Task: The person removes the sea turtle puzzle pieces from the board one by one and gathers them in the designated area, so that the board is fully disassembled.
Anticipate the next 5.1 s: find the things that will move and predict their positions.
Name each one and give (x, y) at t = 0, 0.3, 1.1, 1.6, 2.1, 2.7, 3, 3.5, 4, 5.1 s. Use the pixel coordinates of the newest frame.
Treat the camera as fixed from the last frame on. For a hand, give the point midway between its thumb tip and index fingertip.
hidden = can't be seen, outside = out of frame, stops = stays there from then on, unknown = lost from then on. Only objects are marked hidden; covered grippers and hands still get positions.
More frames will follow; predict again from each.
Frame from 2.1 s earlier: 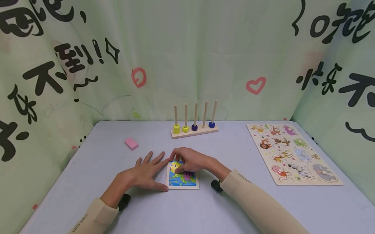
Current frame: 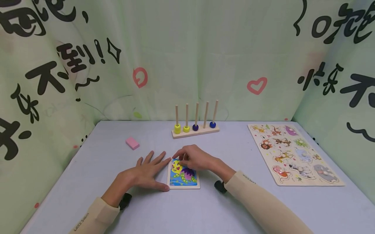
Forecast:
yellow turtle head puzzle piece: (176, 163) (179, 163) (201, 162) (208, 164) (207, 164) (207, 165) (207, 165) (207, 167) hidden hidden
right hand: (181, 161) (185, 160) (206, 158) (213, 161) (212, 161) (212, 161) (212, 161) (204, 161) (190, 163) (185, 168)

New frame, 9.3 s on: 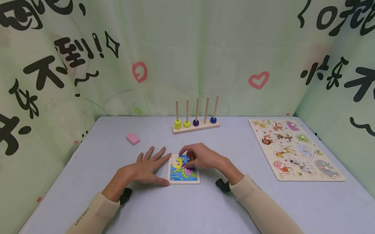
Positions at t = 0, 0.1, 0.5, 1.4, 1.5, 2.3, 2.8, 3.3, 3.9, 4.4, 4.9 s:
blue puzzle piece with yellow tab: (183, 159) (183, 159) (185, 157) (196, 156) (200, 155) (220, 158) (220, 159) (220, 160) (220, 160) (218, 159) hidden
right hand: (187, 160) (187, 160) (189, 157) (200, 156) (205, 156) (224, 159) (224, 159) (224, 159) (224, 159) (223, 157) (205, 158)

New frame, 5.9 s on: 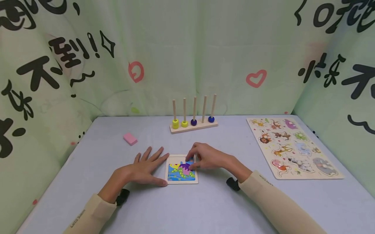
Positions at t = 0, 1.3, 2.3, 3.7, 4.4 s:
blue corner puzzle piece with pink spot: (190, 161) (190, 159) (190, 159) (190, 159) (199, 156)
right hand: (193, 165) (192, 162) (194, 159) (194, 159) (204, 156)

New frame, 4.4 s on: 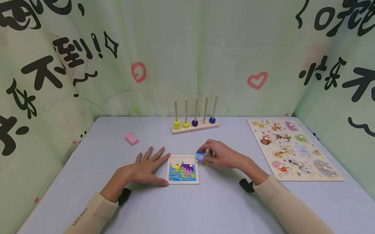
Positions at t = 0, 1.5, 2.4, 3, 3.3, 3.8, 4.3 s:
blue corner puzzle piece with pink spot: (200, 157) (231, 160) stops
right hand: (205, 156) (234, 160) (234, 159) (217, 158) (200, 160) (184, 166) (180, 166)

